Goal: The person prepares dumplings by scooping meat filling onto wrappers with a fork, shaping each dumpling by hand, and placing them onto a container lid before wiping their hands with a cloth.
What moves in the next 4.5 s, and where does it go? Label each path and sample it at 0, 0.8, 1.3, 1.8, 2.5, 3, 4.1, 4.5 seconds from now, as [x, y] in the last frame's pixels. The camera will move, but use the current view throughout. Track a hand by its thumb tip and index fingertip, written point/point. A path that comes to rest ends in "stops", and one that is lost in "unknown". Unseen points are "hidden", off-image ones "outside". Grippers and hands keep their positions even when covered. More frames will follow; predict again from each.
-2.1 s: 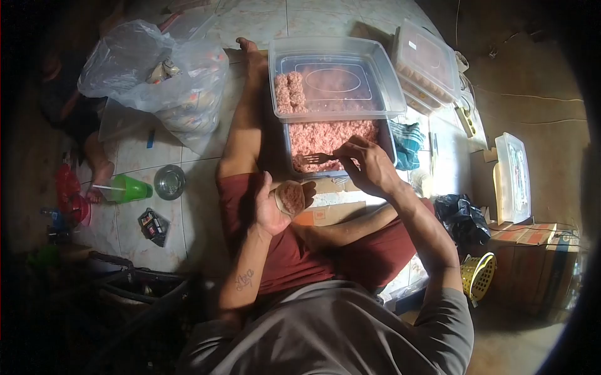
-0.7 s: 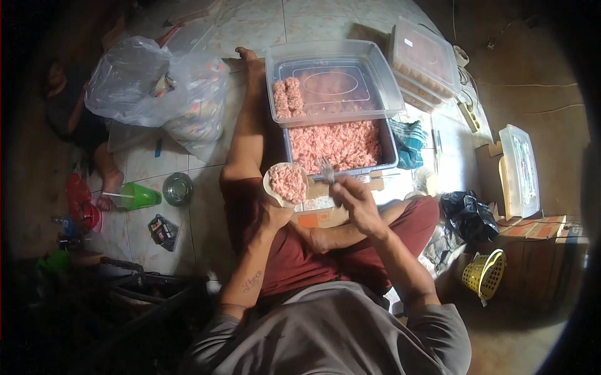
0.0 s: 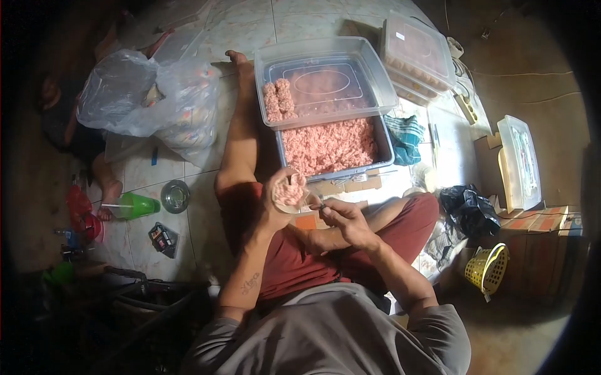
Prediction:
metal fork: [315, 202] [329, 205] [328, 202] [306, 151] [325, 184] [310, 192] [306, 193] [320, 184]
meat-filled dumpling wrapper: [289, 191] [287, 192] [291, 198] [284, 215] [277, 197] [285, 191] [287, 189] [277, 189]
left hand: [310, 194]/[300, 189] [309, 199]/[299, 177] [313, 207]/[300, 188] [309, 223]/[296, 218] [301, 201]/[290, 194] [309, 194]/[292, 184] [302, 194]/[295, 187] [303, 191]/[295, 183]
right hand: [324, 210]/[315, 210] [333, 221]/[326, 218] [341, 213]/[334, 202] [307, 151]/[313, 155] [337, 192]/[336, 190] [319, 199]/[317, 198] [318, 199]/[320, 199] [326, 201]/[326, 200]

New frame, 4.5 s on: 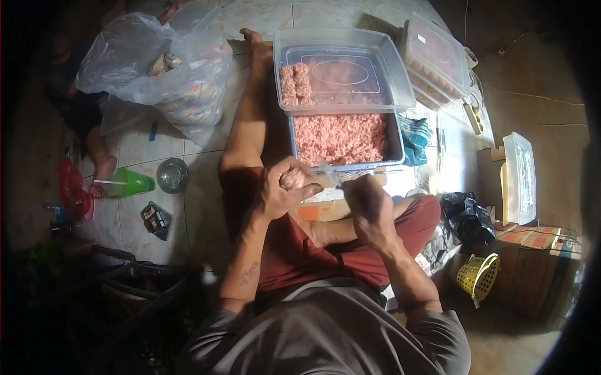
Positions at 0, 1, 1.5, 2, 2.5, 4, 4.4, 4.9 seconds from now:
metal fork: [329, 175] [376, 131] stops
meat-filled dumpling wrapper: [292, 178] [310, 156] [286, 58] stops
teal striped cloth: [415, 140] [415, 140] [415, 140] [415, 140] [415, 140] [446, 140] [424, 148] [445, 139]
left hand: [317, 182]/[311, 173] [327, 157]/[322, 130] [293, 153]/[295, 152] [294, 150]/[293, 148] [276, 140]/[309, 143] [434, 112]/[438, 96] [470, 144]/[483, 132] [454, 160]/[444, 143]
right hand: [342, 195]/[342, 194] [324, 147]/[325, 122] [288, 44]/[290, 45] [294, 42]/[294, 40] [450, 134]/[446, 140] [454, 137]/[445, 133] [440, 136]/[433, 141] [457, 137]/[448, 133]

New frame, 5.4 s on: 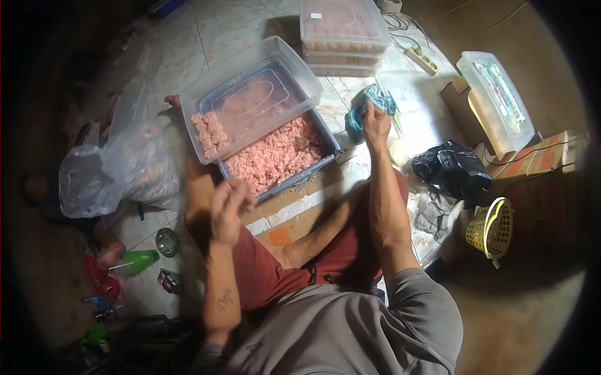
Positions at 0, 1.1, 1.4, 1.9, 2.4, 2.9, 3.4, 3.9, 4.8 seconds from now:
blue tub of minced meat: [274, 152] [271, 156] [270, 151] [266, 145] stops
metal fork: hidden hidden hidden [303, 170] [303, 170] [303, 170] [278, 193] [288, 201] [285, 202]
left hand: [239, 186]/[247, 186] [304, 223]/[280, 200] [305, 223]/[281, 201] [302, 216]/[281, 197] [296, 210]/[290, 205] [289, 204]/[284, 203] [287, 196]/[293, 195] [285, 198]/[288, 198] [286, 200]/[290, 202]
right hand: [367, 105]/[365, 112] [291, 178]/[289, 194] [289, 167]/[277, 184] [285, 166]/[284, 183] [322, 164]/[321, 160] [322, 166]/[311, 155] [298, 197]/[291, 193] [317, 170]/[309, 161] [340, 164]/[336, 156]

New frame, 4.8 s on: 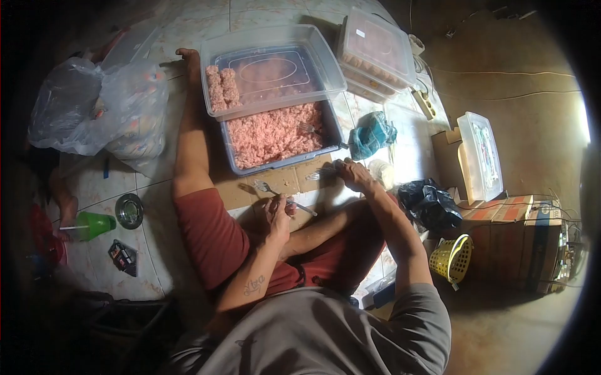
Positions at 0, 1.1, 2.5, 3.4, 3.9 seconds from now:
metal fork: [285, 197] [269, 193] [282, 189] stops
metal fork: [324, 173] [287, 184] hidden hidden hidden
left hand: [282, 194]/[285, 198] [283, 197]/[281, 198] [280, 205]/[279, 200] [113, 101]/[107, 102] [88, 98]/[89, 98]
right hand: [338, 174]/[336, 164] [300, 187]/[295, 183] [319, 135]/[321, 135] [354, 166]/[354, 163] [333, 135]/[330, 132]

